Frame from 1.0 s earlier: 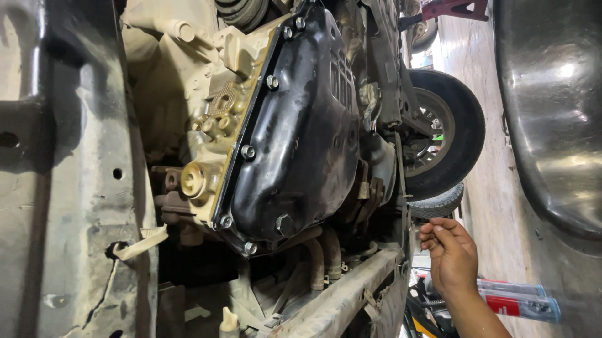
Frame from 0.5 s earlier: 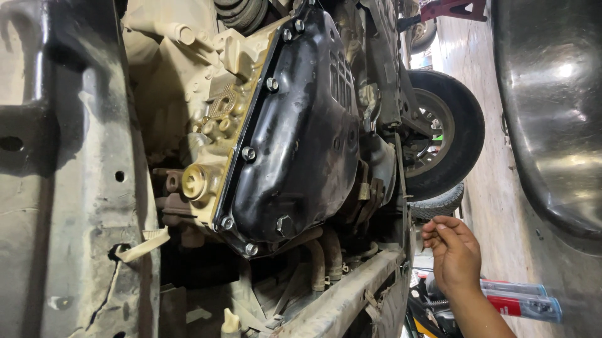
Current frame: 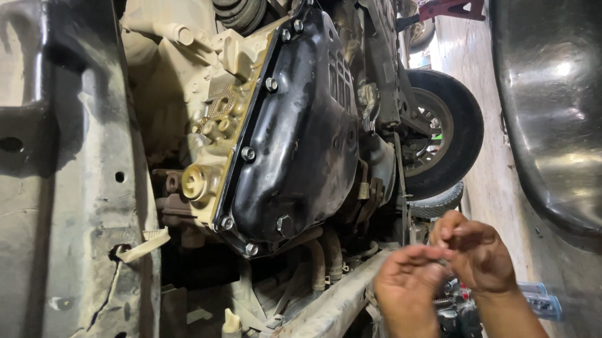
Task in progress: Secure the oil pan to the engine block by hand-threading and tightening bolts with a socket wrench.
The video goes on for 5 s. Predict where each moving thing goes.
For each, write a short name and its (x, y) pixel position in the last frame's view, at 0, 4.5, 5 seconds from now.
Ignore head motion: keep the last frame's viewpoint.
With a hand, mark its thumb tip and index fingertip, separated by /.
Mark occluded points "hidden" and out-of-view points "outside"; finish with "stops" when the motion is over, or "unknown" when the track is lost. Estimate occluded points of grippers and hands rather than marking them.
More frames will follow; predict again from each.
right hand: (480, 243)/(461, 227) (332, 53)/(335, 62) (334, 59)/(331, 51)

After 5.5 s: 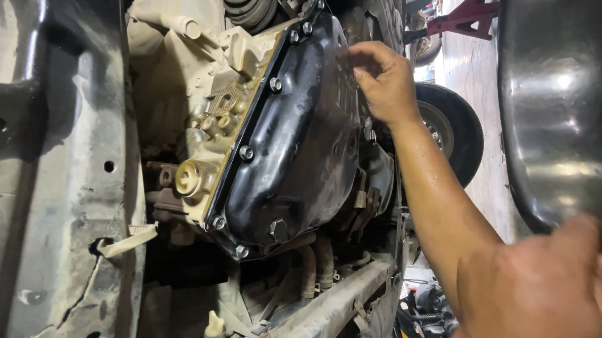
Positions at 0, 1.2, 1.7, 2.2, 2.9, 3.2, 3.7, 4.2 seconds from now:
large steel basin: (555, 113) (547, 88) stops
small silver bolt: hidden hidden hidden hidden hidden (409, 240) (421, 239) (412, 218)
left hand: outside/(591, 250) (430, 332)/(421, 301) (399, 330)/(389, 313) (415, 290)/(421, 281) (471, 296)/(447, 295) (437, 263)/(422, 227) (439, 265)/(422, 218) (433, 246)/(402, 196)
right hand: (351, 69)/(347, 57) (356, 71)/(354, 59) (354, 71)/(353, 60) (354, 72)/(353, 58) (355, 71)/(355, 61) (356, 71)/(356, 60) (359, 70)/(359, 60) (363, 70)/(364, 64)

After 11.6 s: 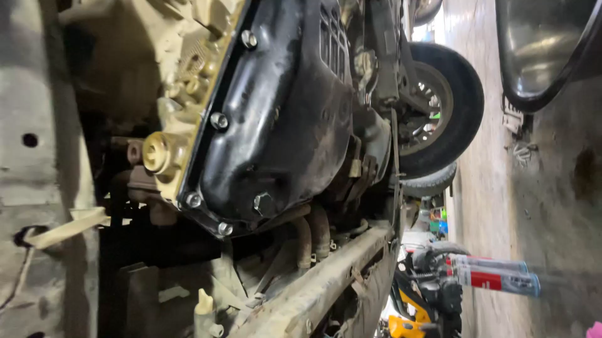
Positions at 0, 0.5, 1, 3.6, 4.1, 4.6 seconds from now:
socket wrench: hidden (505, 318) (409, 281) outside outside outside
right hand: (431, 308)/(430, 310) (480, 323)/(478, 326) (406, 272)/(399, 275) outside outside outside

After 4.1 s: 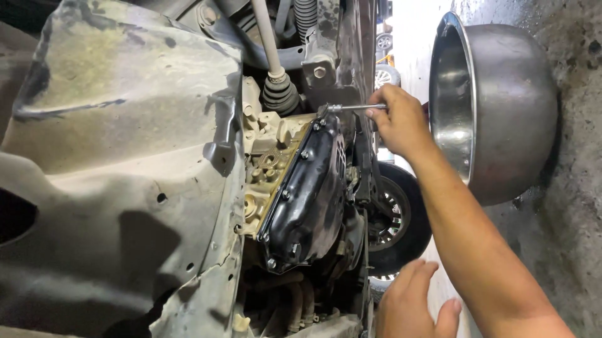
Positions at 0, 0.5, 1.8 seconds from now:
left hand: (451, 307)/(431, 266) (414, 274)/(394, 247) (396, 272)/(371, 242)

